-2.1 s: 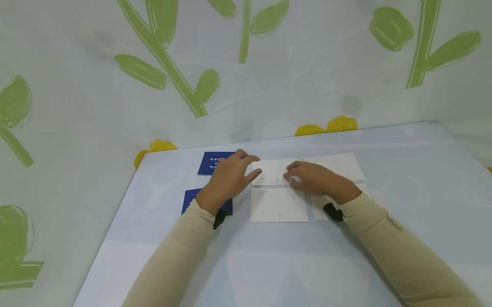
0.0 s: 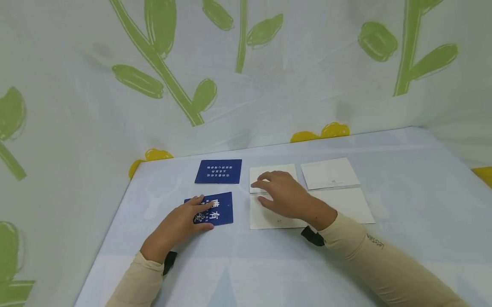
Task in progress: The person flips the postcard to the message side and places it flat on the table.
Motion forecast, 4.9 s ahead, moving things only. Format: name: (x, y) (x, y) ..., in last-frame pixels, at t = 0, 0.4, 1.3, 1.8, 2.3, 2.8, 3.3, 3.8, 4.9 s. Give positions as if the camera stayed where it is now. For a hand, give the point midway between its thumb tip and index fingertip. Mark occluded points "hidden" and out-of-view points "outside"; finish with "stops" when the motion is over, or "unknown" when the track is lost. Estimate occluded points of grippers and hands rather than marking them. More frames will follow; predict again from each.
blue and white postcard with large characters: (208, 211) (208, 210) (211, 208) (213, 205) (212, 204) (213, 201) (213, 201) (212, 200) (215, 208)
left hand: (211, 216) (211, 216) (213, 215) (214, 212) (200, 212) (193, 208) (193, 202) (193, 197) (199, 198)
right hand: (253, 195) (230, 206) (231, 217) (231, 212) (232, 208) (233, 203) (233, 200) stops

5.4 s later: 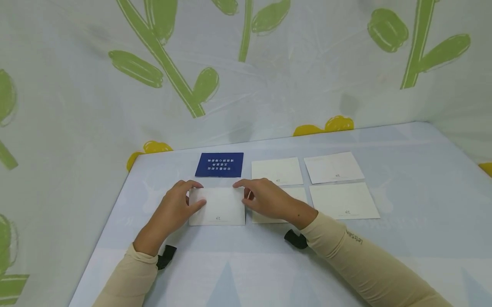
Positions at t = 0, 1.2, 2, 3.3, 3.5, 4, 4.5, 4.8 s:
left hand: (202, 196) (206, 205) (207, 208) (220, 169) (221, 170) (221, 172) stops
right hand: (236, 196) (237, 221) (238, 221) (237, 220) (237, 220) (237, 221) (234, 217) (232, 191)

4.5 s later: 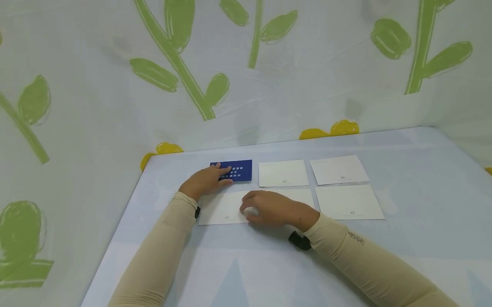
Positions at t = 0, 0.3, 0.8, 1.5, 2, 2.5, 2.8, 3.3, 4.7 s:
left hand: (230, 175) (229, 176) (227, 177) (220, 175) (208, 169) (204, 161) (203, 158) (201, 155) (209, 170)
right hand: (242, 215) (241, 190) (241, 180) (242, 175) (242, 170) (244, 164) (244, 166) (245, 165) (240, 178)

